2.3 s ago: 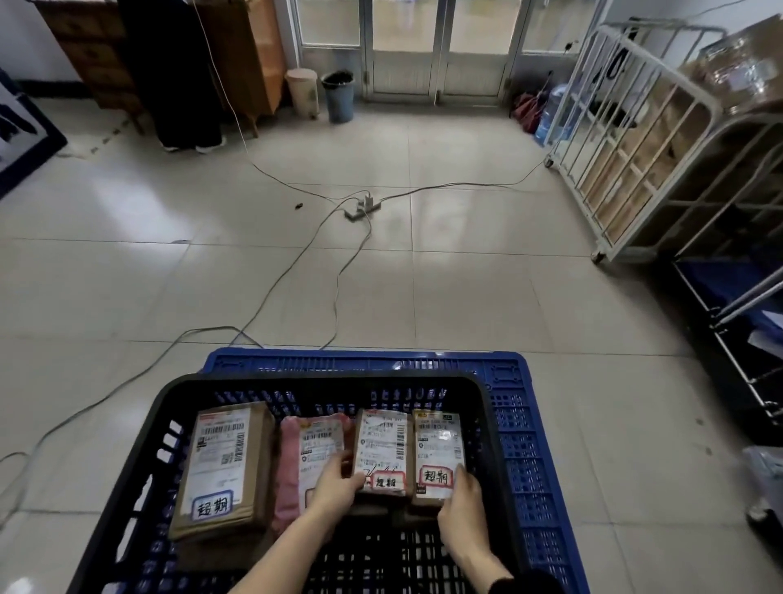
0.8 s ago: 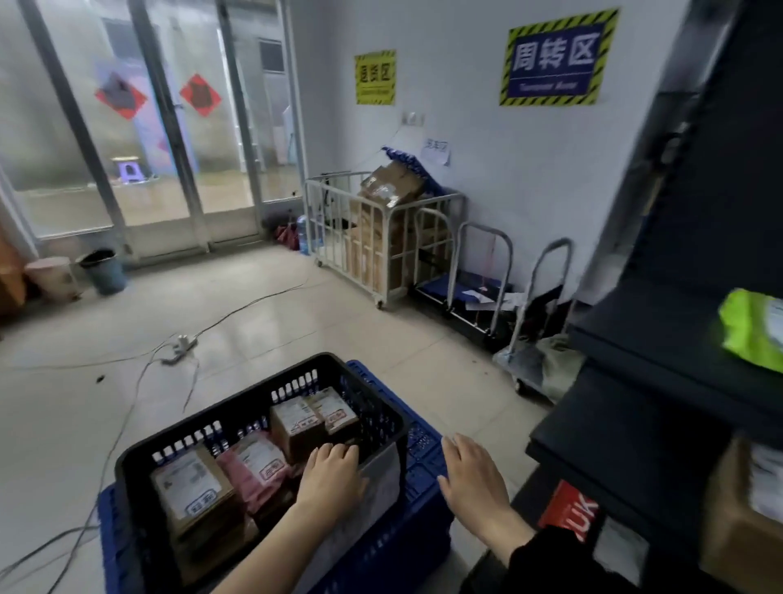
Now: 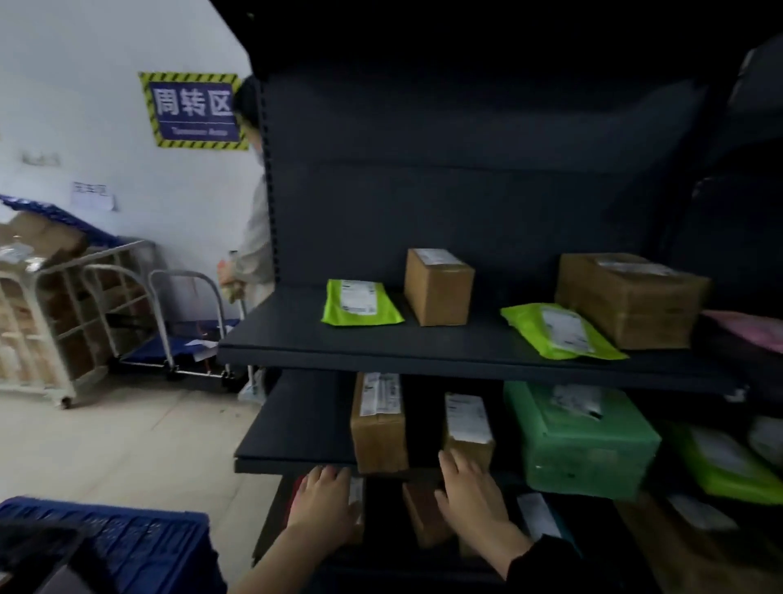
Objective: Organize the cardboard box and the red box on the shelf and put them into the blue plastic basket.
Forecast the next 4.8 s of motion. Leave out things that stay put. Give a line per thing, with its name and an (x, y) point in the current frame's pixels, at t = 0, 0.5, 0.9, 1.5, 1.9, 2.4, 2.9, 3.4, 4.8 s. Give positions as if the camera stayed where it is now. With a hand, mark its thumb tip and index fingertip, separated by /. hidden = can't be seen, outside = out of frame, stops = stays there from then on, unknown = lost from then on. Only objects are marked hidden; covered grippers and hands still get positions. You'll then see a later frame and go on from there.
left hand: (361, 494)/(351, 464) (536, 508)/(514, 477) (698, 552)/(664, 505) outside outside outside outside outside outside
right hand: (434, 482)/(438, 441) (628, 519)/(625, 474) outside outside outside outside outside outside outside

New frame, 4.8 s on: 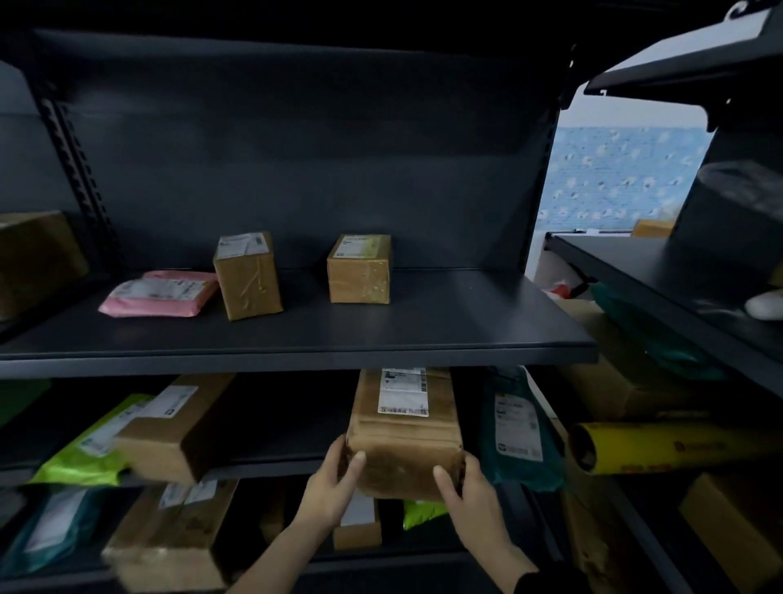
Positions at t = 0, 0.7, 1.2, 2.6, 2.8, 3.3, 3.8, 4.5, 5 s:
large taped cardboard box: (405, 431) (402, 441) (381, 422) stops
lime green mailer bag: (423, 512) (423, 512) (423, 512) (423, 512) (423, 512) (423, 512) (423, 512) (424, 480) (419, 475)
left hand: (362, 448)/(347, 429) (362, 470)/(352, 470) (350, 431)/(337, 409) (416, 520)/(409, 490) (403, 538)/(401, 508) (375, 555)/(373, 528) (368, 529)/(357, 496) (378, 575)/(372, 533) (369, 528)/(365, 499)
right hand: (437, 462)/(450, 448) (444, 468)/(447, 463) (418, 426)/(427, 421) (521, 516)/(509, 485) (520, 501)/(508, 484) (502, 502)/(494, 481) (424, 559)/(422, 527) (435, 551)/(429, 540) (416, 507)/(411, 503)

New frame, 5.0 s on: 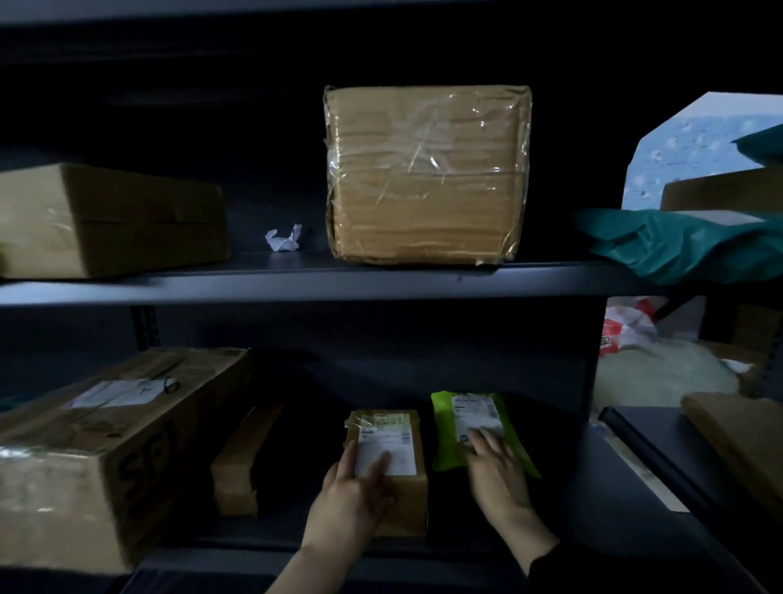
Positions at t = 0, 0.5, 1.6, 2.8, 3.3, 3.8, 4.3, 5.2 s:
lime green mailer bag: (480, 426) (495, 462) (494, 469) stops
small cardboard box with red-framed sticker: (245, 462) (245, 462) (245, 462) (278, 486) (279, 487) (278, 486) (206, 470) (248, 486)
large SF cardboard box: (116, 447) (116, 447) (116, 447) (116, 447) (116, 447) (116, 447) (109, 436) (147, 440)
left hand: (392, 487)/(388, 438) (390, 488)/(392, 438) (349, 489)/(347, 434) (290, 546)/(279, 482) (254, 509)/(252, 491) (254, 530)/(250, 503) (65, 449)/(45, 420) outside
right hand: (476, 480)/(466, 477) (496, 517)/(481, 519) (474, 530)/(460, 483) (376, 528)/(364, 477) (281, 516)/(300, 490) (274, 524)/(292, 493) (189, 487)/(238, 460) (244, 513)/(268, 480)

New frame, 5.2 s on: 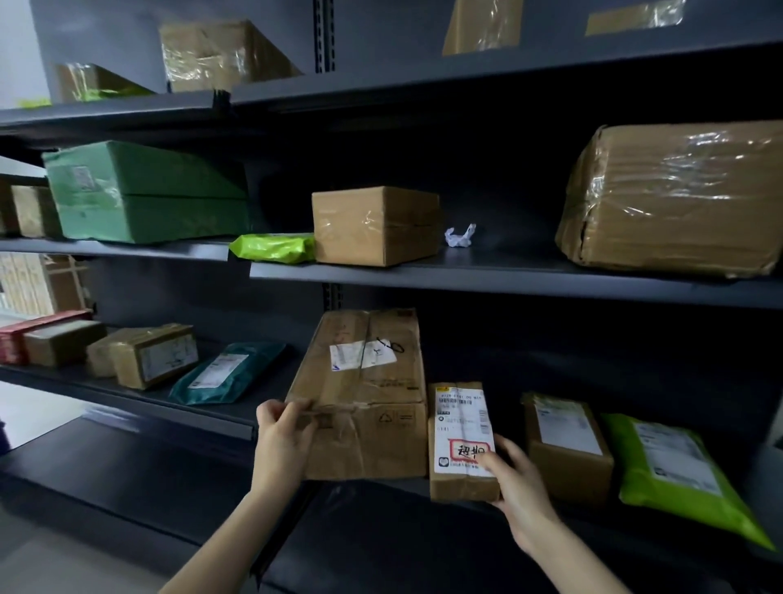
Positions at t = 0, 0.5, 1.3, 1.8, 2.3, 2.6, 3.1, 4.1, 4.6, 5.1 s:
small cardboard box with red-framed sticker: (462, 440) (460, 432) (442, 296) (151, 153) outside outside outside (88, 345) (210, 377) (201, 388)
left hand: (314, 423)/(310, 404) (319, 413)/(312, 384) (269, 378)/(266, 333) outside outside outside outside outside/(38, 330) (181, 373)/(186, 362) (181, 384)/(189, 384)
right hand: (473, 458)/(481, 438) (467, 447)/(480, 430) (464, 316)/(478, 311) (171, 188)/(229, 183) outside outside outside/(26, 268) (68, 352)/(99, 355) (205, 386)/(227, 383) (198, 401)/(213, 395)

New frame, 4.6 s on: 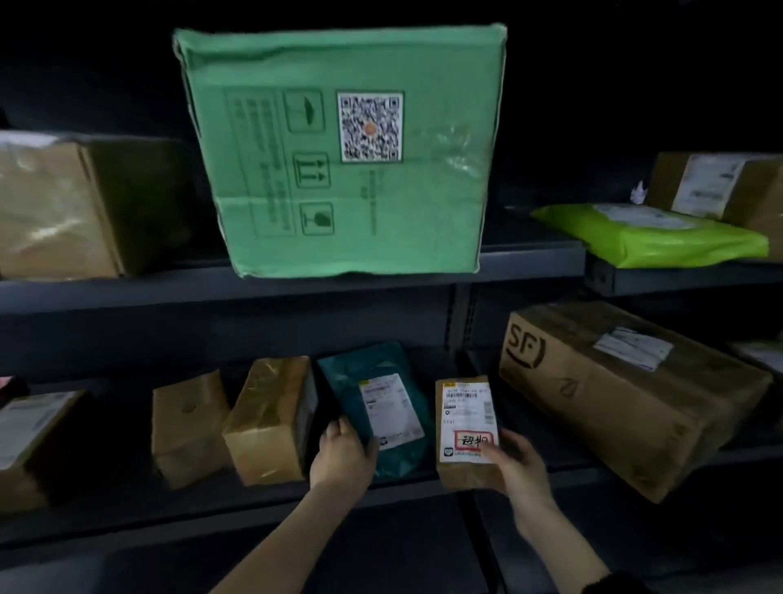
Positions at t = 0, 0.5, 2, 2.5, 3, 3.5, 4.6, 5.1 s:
small cardboard box with red-framed sticker: (467, 431) (464, 449) (354, 442) (325, 422) (256, 434) (145, 491) (225, 478) (210, 460)
teal mailer bag: (382, 407) (385, 419) (393, 430) stops
small cardboard box with scribbled label: (272, 419) (272, 419) (251, 485) (164, 534) stops
small cardboard box with white label: (191, 427) (191, 427) (191, 427) (190, 420) (154, 459) (79, 509) (128, 490) (130, 478)
short cardboard box with white label: (37, 447) (37, 447) (37, 447) (37, 447) (37, 447) (37, 447) (37, 447) (20, 441)
left hand: (374, 434)/(341, 412) (357, 445)/(357, 439) (250, 455)/(248, 449) (230, 415)/(176, 397) (158, 453)/(140, 442) (35, 514)/(50, 511) (88, 480)/(99, 465) (15, 444)/outside
right hand: (477, 447)/(490, 429) (475, 469)/(484, 452) (360, 460)/(373, 439) (343, 436)/(350, 419) (274, 448)/(278, 428) (162, 502)/(178, 479) (224, 499)/(253, 472) (213, 483)/(244, 451)

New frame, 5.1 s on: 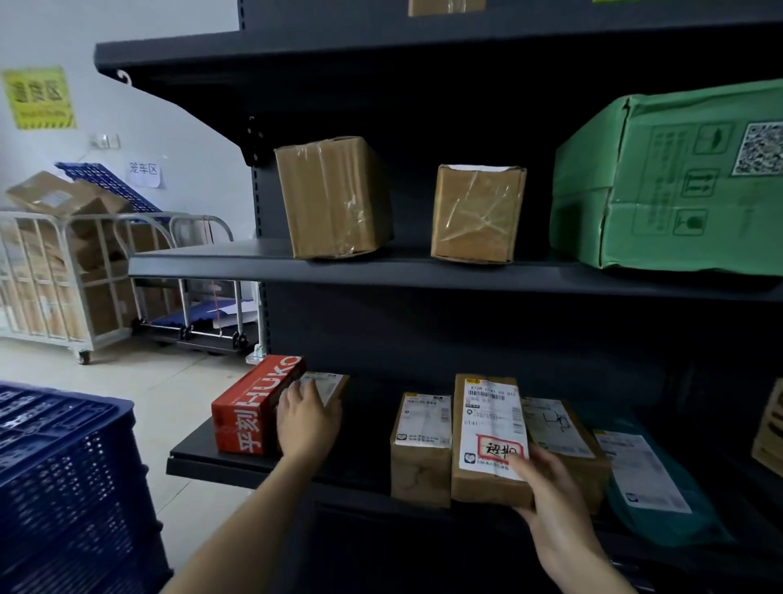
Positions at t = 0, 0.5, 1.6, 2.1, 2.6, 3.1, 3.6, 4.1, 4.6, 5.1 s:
small cardboard box with red-framed sticker: (491, 437) (451, 423) (336, 401) (339, 386) (282, 394) (212, 400) (161, 421) outside outside hidden
short cardboard box with white label: (321, 398) (320, 415) (302, 434) (302, 434) (302, 434) (302, 434) (302, 434) (302, 434) hidden hidden
red HUKO box: (256, 403) (256, 403) (258, 394) (263, 394) (207, 401) (137, 407) (71, 435) outside outside hidden
left hand: (336, 394)/(309, 376) (343, 428)/(313, 408) (248, 409)/(229, 392) (268, 402)/(249, 385) (168, 418)/(183, 417) (79, 447)/(106, 439) (3, 487)/(30, 472) outside unknown
right hand: (502, 456)/(515, 439) (471, 444)/(475, 425) (344, 410)/(357, 400) (346, 396)/(357, 385) (291, 402)/(304, 389) (219, 425)/(239, 398) (172, 447)/(193, 418) (27, 336)/(41, 311) outside unknown

